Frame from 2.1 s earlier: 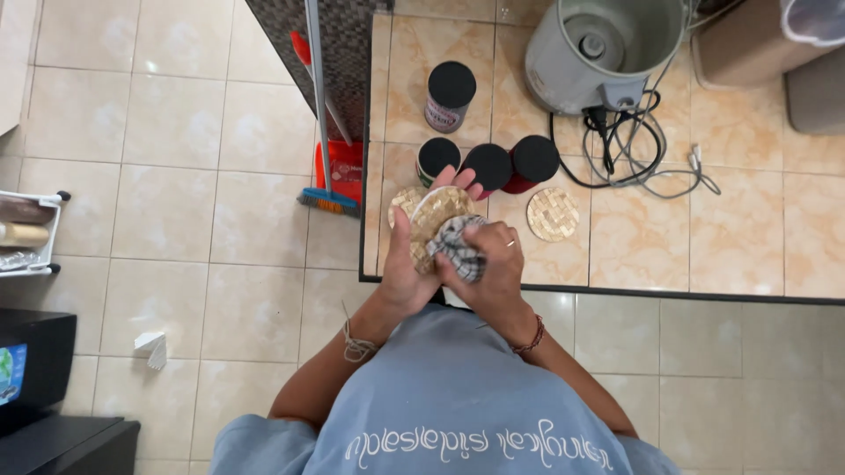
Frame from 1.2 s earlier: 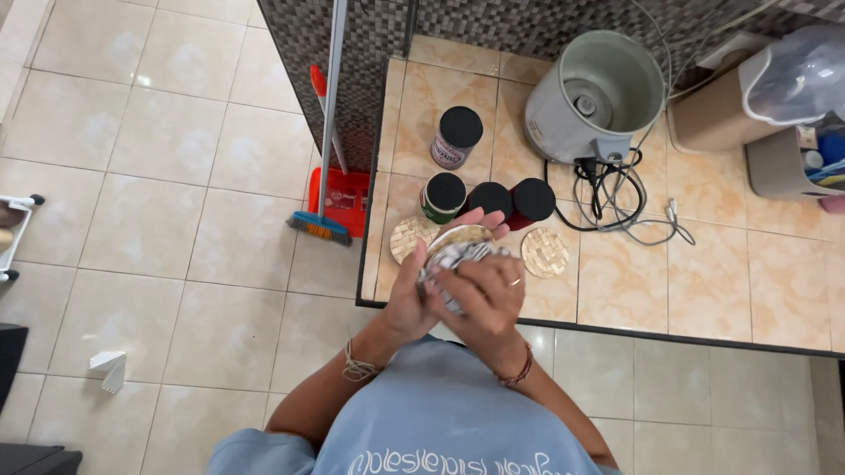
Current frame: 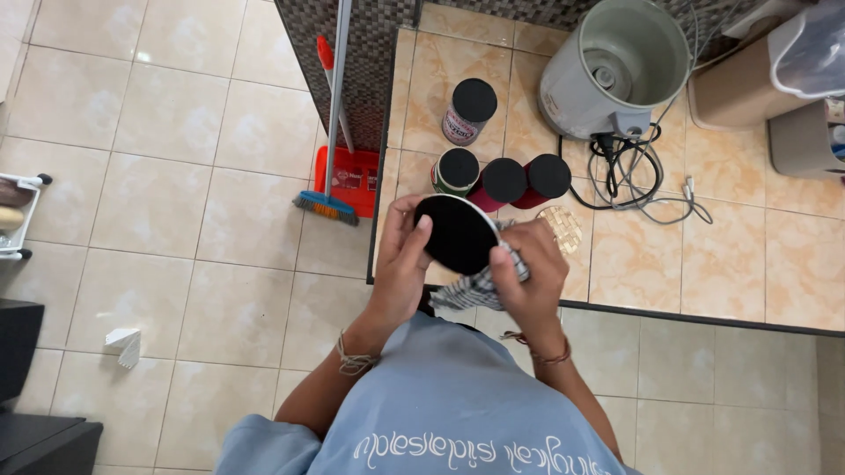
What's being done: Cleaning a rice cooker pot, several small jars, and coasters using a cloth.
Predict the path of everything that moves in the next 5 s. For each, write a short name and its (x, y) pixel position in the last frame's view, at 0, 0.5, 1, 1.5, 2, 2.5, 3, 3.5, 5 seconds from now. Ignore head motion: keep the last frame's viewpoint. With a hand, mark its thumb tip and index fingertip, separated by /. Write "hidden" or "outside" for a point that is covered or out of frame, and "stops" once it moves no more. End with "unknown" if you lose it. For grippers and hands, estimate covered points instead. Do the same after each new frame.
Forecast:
black and white checkered cloth: (478, 285) (490, 236) (491, 221) (556, 309) (591, 261) (579, 264) (532, 253) (477, 255) (494, 249)
round woven beige coaster: (457, 235) (468, 219) (474, 214) (519, 264) (565, 226) stops
round woven beige coaster: (428, 217) (428, 217) (428, 217) (428, 217) (428, 217) (455, 219) (480, 240) (457, 243) (421, 229)
left hand: (424, 218)/(436, 199) (447, 223)/(464, 203) (447, 218)/(468, 201) (497, 246)/(504, 229) (473, 232)/(472, 229) (462, 244)/(428, 192) (489, 271)/(462, 207) (430, 248)/(469, 204) (455, 264)/(436, 184)
right hand: (483, 253)/(491, 242) (469, 220)/(479, 216) (480, 221)/(488, 217) (560, 277)/(564, 265) (570, 245)/(571, 235) (571, 250)/(584, 241) (502, 265)/(519, 243) (457, 250)/(477, 246) (514, 251)/(547, 213)

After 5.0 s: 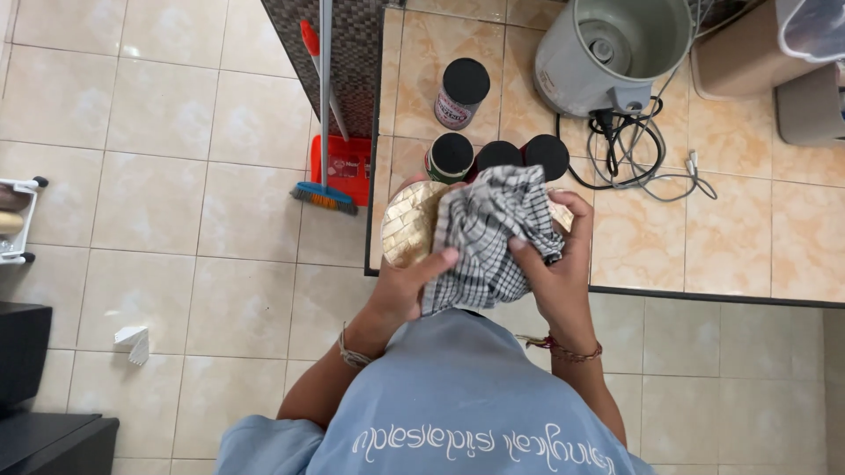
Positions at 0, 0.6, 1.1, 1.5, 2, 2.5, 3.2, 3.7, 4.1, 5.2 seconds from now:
black and white checkered cloth: (491, 240) (487, 246) (456, 237) (469, 256) (483, 251) (479, 263) (456, 208) (439, 229) (449, 231) (571, 210)
round woven beige coaster: (416, 224) (424, 226) (423, 226) (403, 221) (418, 218) (414, 220) (436, 216) (424, 212) (424, 235) (536, 230)
left hand: (453, 258)/(428, 178) (452, 252)/(437, 180) (461, 249)/(424, 173) (440, 253)/(404, 166) (447, 224)/(425, 166) (452, 228)/(417, 174) (389, 221)/(439, 169) (376, 227)/(425, 170) (377, 235)/(433, 184) (504, 218)/(547, 177)
right hand: (512, 241)/(544, 201) (503, 245)/(518, 218) (448, 279)/(472, 204) (505, 249)/(487, 216) (493, 253)/(494, 205) (491, 242)/(503, 206) (463, 232)/(471, 201) (432, 245)/(433, 224) (429, 257)/(436, 237) (534, 231)/(565, 219)

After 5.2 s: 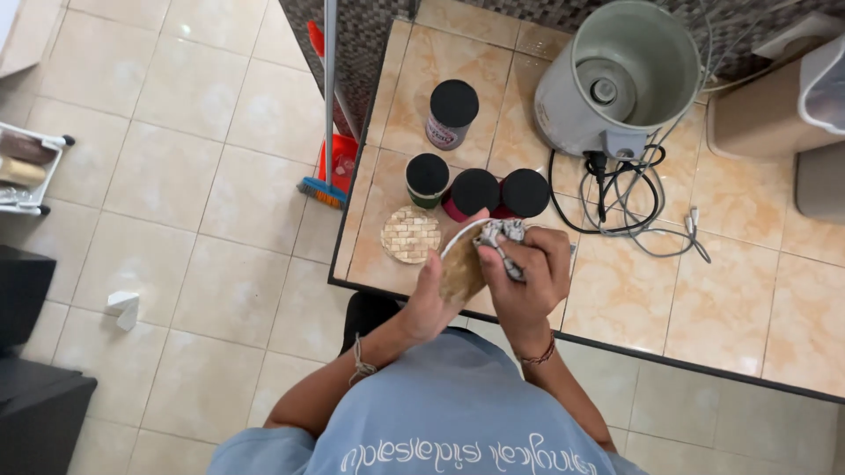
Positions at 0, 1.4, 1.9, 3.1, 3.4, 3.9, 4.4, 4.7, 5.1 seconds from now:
black and white checkered cloth: (502, 244) (587, 309) (534, 288) (467, 269) (470, 278) (466, 292) (482, 263) (503, 288) (589, 324)
round woven beige coaster: (465, 260) (539, 239) stops
round woven beige coaster: (412, 234) (412, 234) (405, 234) (437, 289) (433, 281) (427, 275) (447, 288) (482, 262) (538, 264)
left hand: (420, 244)/(482, 207) (506, 275)/(498, 242) (424, 260)/(380, 212) (414, 268)/(465, 237) (398, 259)/(460, 228) (384, 246)/(455, 214) (426, 261)/(485, 229) (429, 227)/(495, 203) (528, 249)/(522, 239)
right hand: (464, 260)/(492, 253) (601, 286)/(611, 293) (536, 266)/(547, 268) (437, 280)/(460, 273) (434, 293)/(457, 286) (421, 300)/(442, 296) (450, 275)/(475, 274) (484, 285)/(502, 286) (634, 294)/(623, 307)

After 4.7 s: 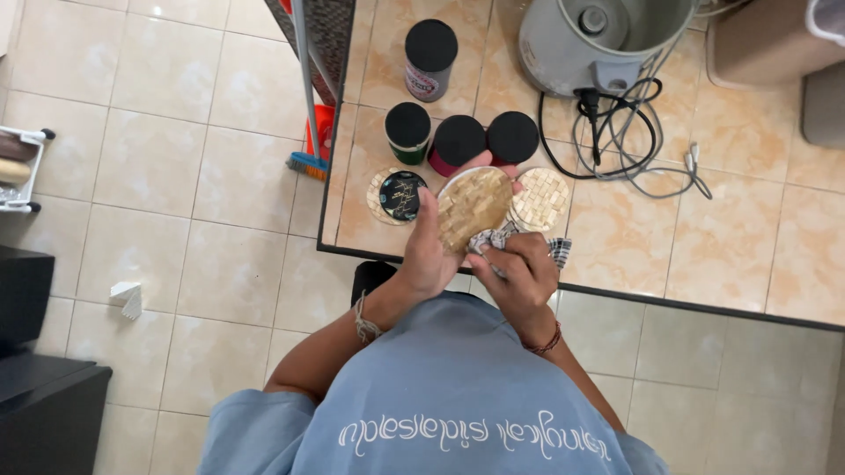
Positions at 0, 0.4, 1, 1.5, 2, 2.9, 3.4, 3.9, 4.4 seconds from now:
black and white checkered cloth: (502, 245) (593, 276) (572, 265) (532, 255) (475, 224) (499, 225) (473, 228) (472, 240) (511, 280)
round woven beige coaster: (473, 208) (536, 218) (544, 189) stops
black coaster with gold lettering: (401, 195) (401, 195) (401, 195) (410, 196) (466, 223) (453, 220) (462, 223) (462, 225) (472, 228)
left hand: (420, 186)/(488, 156) (527, 207)/(520, 197) (497, 227)/(480, 193) (428, 216)/(387, 179) (465, 257)/(458, 194) (419, 210)/(441, 194) (431, 209)/(474, 196) (421, 194)/(489, 189) (466, 200)/(505, 194)
right hand: (482, 243)/(500, 243) (638, 242)/(628, 257) (610, 229)/(603, 244) (555, 218)/(556, 230) (457, 226)/(472, 221) (488, 202)/(502, 205) (463, 227)/(476, 222) (455, 251)/(475, 245) (527, 248)/(539, 238)

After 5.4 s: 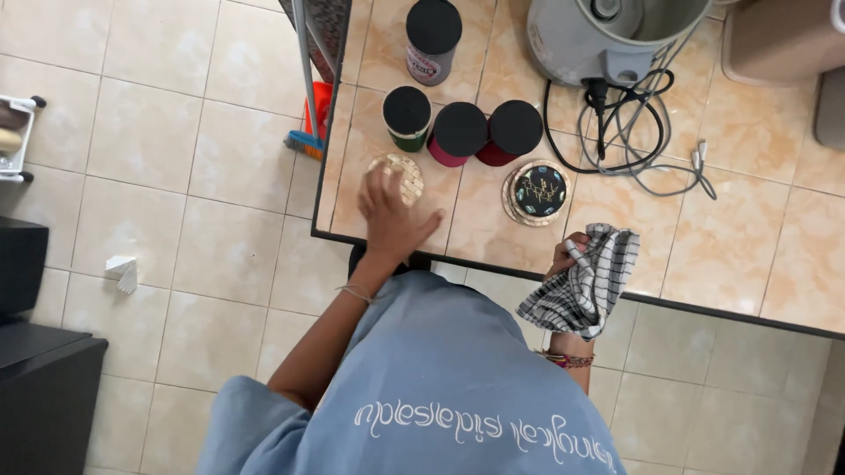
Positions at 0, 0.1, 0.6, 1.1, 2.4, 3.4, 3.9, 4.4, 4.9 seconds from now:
black and white checkered cloth: (584, 281) (569, 275) (454, 247) (359, 228) (389, 252) (411, 214) (424, 236) (434, 209) (434, 209)
black coaster with gold lettering: (539, 190) (539, 190) (539, 190) (539, 190) (539, 190) (539, 190) (539, 190) (560, 209) (540, 212)
round woven beige coaster: (395, 181) (388, 187) (367, 188) (331, 181) (289, 166) (354, 114) (388, 97) (446, 127) (466, 143)
left hand: (446, 216)/(412, 175) (423, 209)/(377, 164) (388, 208)/(391, 168) (351, 195)/(398, 194) (345, 186)/(363, 137) (351, 150)/(424, 107) (410, 167)/(421, 127) (435, 177)/(447, 152) (460, 182)/(469, 160)
right hand: (605, 248)/(597, 238) (591, 240)/(577, 228) (466, 224)/(464, 205) (364, 217)/(361, 193) (376, 244)/(383, 211) (411, 201)/(417, 179) (427, 223)/(438, 200) (551, 209)/(587, 218) (518, 225)/(558, 222)

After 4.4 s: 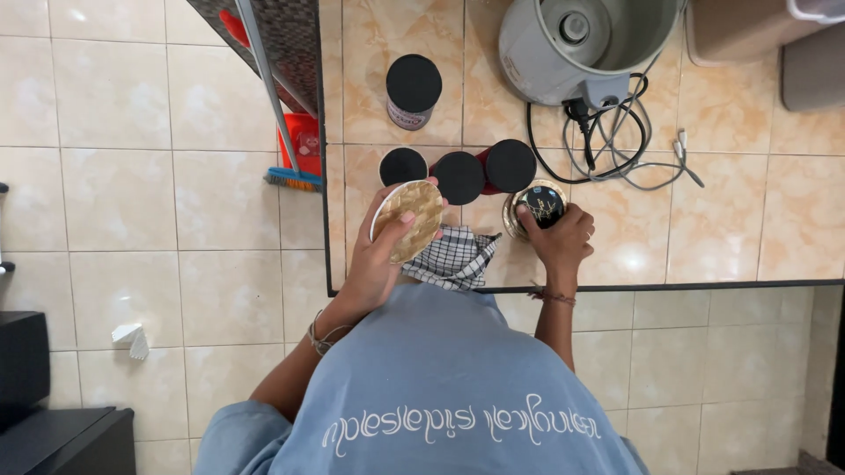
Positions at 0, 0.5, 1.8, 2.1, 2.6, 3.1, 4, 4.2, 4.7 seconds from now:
black coaster with gold lettering: (540, 207) (521, 214) (537, 233) (503, 248) (498, 159) outside outside outside outside
round woven beige coaster: (407, 222) (429, 216) (463, 242) (476, 236) (488, 121) hidden hidden hidden hidden
left hand: (410, 215)/(418, 184) (436, 211)/(441, 185) (462, 225)/(465, 218) (454, 220)/(465, 214) (488, 162)/(442, 95) (359, 5)/outside (364, 46)/(347, 28) (363, 45)/(346, 27) (401, 210)/(360, 134)
right hand: (532, 207)/(568, 209) (501, 228)/(541, 217) (526, 240)/(554, 214) (499, 256)/(528, 213) (489, 169)/(531, 89) outside outside outside (501, 132)/(506, 120)

